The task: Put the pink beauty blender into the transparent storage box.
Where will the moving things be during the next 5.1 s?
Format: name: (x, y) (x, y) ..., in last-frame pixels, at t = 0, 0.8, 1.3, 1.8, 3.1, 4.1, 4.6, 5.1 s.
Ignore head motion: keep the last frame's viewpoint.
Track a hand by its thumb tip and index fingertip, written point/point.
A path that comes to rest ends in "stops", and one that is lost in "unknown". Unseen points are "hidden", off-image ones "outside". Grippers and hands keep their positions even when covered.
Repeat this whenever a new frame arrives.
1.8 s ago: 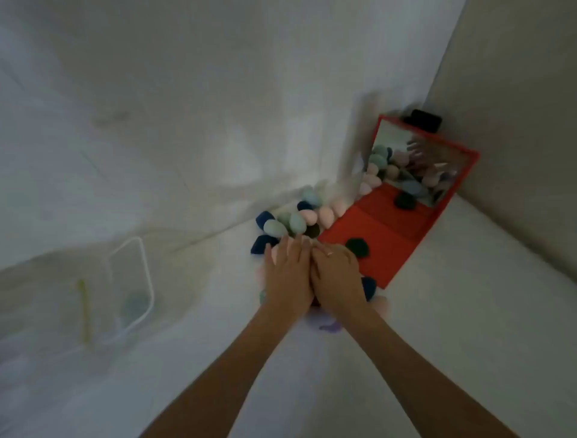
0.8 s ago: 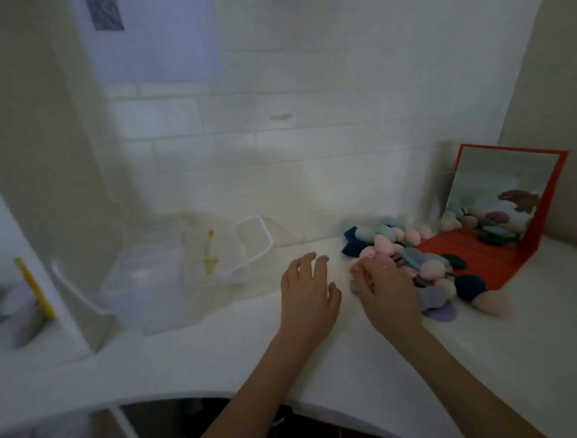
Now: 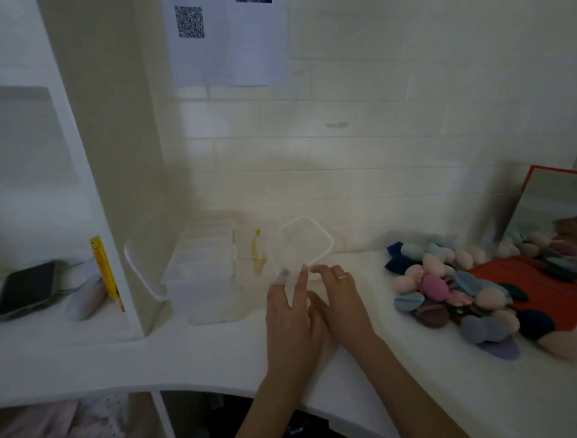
transparent storage box with hinged lid: (302, 253) (347, 296) (351, 296) (365, 313) outside outside outside outside
pink beauty blender: (506, 321) (506, 321) (506, 321) (506, 321) (506, 321) (506, 321) (516, 329) (515, 327)
left hand: (311, 306)/(303, 267) (317, 285)/(300, 270) (315, 285)/(299, 267) (298, 282)/(303, 269) outside (549, 340)/(562, 339) (533, 341)/(506, 304) (526, 342)/(516, 304)
right hand: (309, 290)/(310, 271) (346, 307)/(334, 286) (439, 256)/(430, 245) (417, 307)/(411, 312) outside outside (545, 324)/(527, 317) outside/(546, 341)

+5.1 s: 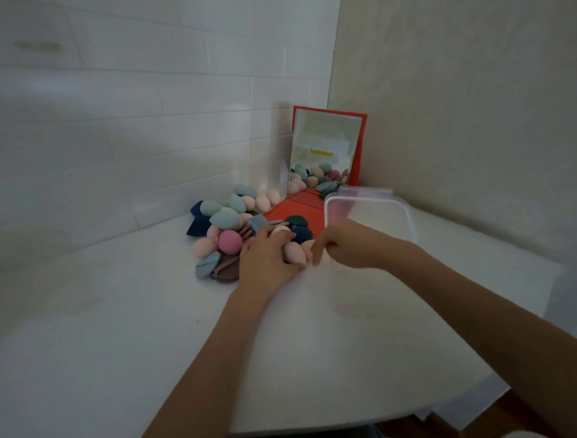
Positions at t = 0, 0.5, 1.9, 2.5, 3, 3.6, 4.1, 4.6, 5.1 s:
transparent storage box with hinged lid: (371, 266) (371, 266) (371, 266) (377, 269) (375, 271) (372, 273) (381, 276) stops
pink beauty blender: (308, 249) (309, 248) (350, 273) hidden hidden hidden hidden hidden hidden
pink beauty blender: (280, 232) (280, 232) (280, 232) (280, 232) (280, 232) (368, 262) (351, 283) (345, 277) hidden
left hand: (302, 263)/(294, 233) (305, 253)/(297, 230) (353, 265)/(348, 248) (347, 263)/(355, 254) unknown
right hand: (332, 243)/(312, 258) (305, 251)/(309, 229) (349, 272)/(344, 260) (361, 262)/(352, 257) (288, 261)/(292, 240) (366, 272)/(365, 246) (355, 296)/(356, 271) (347, 291)/(358, 275) (354, 233)/(342, 232)

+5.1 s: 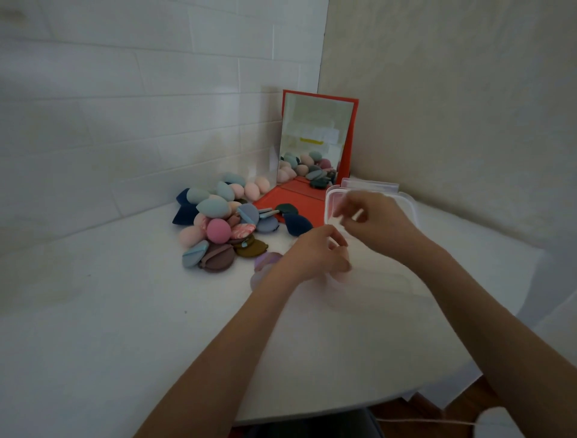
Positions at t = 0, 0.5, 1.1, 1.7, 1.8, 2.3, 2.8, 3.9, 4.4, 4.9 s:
transparent storage box with hinged lid: (374, 262) (371, 253) (374, 259) (377, 260) (375, 259) (373, 259) (376, 259) hidden hidden (328, 246)
pink beauty blender: hidden (295, 246) (366, 229) (353, 277) (357, 278) (356, 280) (350, 282) hidden hidden hidden
pink beauty blender: (191, 236) (191, 236) (191, 236) (191, 236) (191, 236) (191, 236) (191, 236) (191, 236) (185, 241) (289, 187)
mint green beauty blender: (214, 207) (214, 207) (214, 207) (214, 207) (214, 207) (214, 207) (214, 207) (214, 207) (173, 218) (121, 235)
left hand: (352, 263)/(347, 245) (353, 255)/(338, 252) (358, 262)/(352, 244) (349, 247)/(351, 244) (351, 249)/(352, 244) (358, 242)/(350, 243) (351, 242)/(351, 242) unknown
right hand: (346, 220)/(333, 219) (297, 238)/(290, 226) (372, 232)/(366, 222) (354, 288)/(343, 282) (361, 288)/(347, 282) (371, 287)/(353, 271) (364, 279)/(352, 260) (250, 219)/(235, 209) (188, 232)/(167, 224) (278, 181)/(281, 172)

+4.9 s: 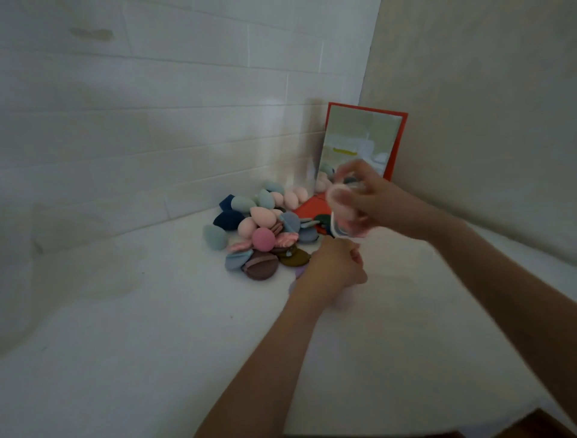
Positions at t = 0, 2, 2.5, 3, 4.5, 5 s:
pink beauty blender: (263, 217) (260, 218) (312, 176) (365, 277) hidden hidden
pink beauty blender: (247, 228) (247, 228) (247, 228) (247, 228) (245, 228) (323, 196)
right hand: (332, 194)/(334, 185) (252, 222)/(243, 219) (311, 174)/(309, 156) (370, 288)/(366, 268) (243, 223)/(253, 215) (319, 206)/(318, 183)

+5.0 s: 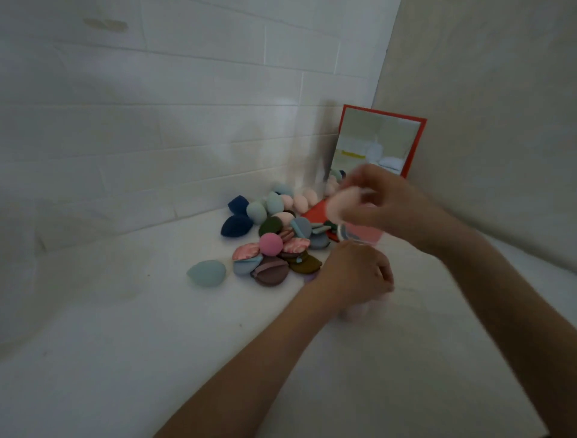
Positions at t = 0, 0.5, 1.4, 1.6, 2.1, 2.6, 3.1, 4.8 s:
transparent storage box with hinged lid: (386, 271) (389, 275) (387, 274) (390, 274) (396, 275) (395, 276) (375, 265) (368, 265)
pink beauty blender: (343, 204) (409, 290) (379, 306) (388, 311) (388, 311) hidden hidden hidden
pink beauty blender: (284, 219) (284, 219) (284, 219) (284, 219) (284, 219) (284, 219) (284, 219) (392, 263)
left hand: (389, 279)/(388, 278) (394, 282)/(391, 281) (377, 264)/(376, 278) (371, 239)/(380, 250) (375, 247)/(388, 251) (421, 288)/(404, 276) (403, 267)/(370, 246) (384, 280)/(393, 265)
right hand: (337, 213)/(337, 190) (414, 284)/(403, 277) (389, 299)/(379, 287) (410, 269)/(403, 264) (400, 277)/(392, 270) (419, 274)/(399, 273) (294, 200)/(284, 196) (382, 271)/(388, 255)

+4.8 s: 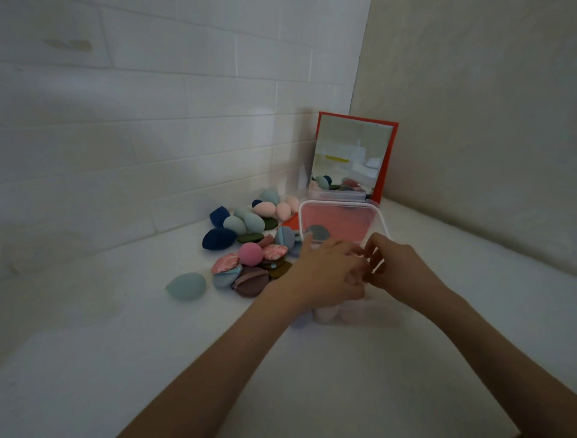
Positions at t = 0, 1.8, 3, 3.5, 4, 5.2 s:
transparent storage box with hinged lid: (347, 269) (335, 263) (344, 265) (343, 263) (339, 262) (339, 260)
pair of pink beauty blenders: (274, 210) (335, 195) (400, 240) (377, 267) (368, 265) (373, 274)
left hand: (362, 284)/(372, 268) (362, 278)/(363, 261) (368, 261)/(353, 273) (347, 254)/(358, 264) (347, 253)/(358, 251) (356, 258)/(358, 265)
right hand: (362, 275)/(366, 258) (338, 186)/(329, 177) (392, 233)/(393, 228) (367, 280)/(362, 266) (359, 280)/(361, 258) (371, 277)/(368, 263)

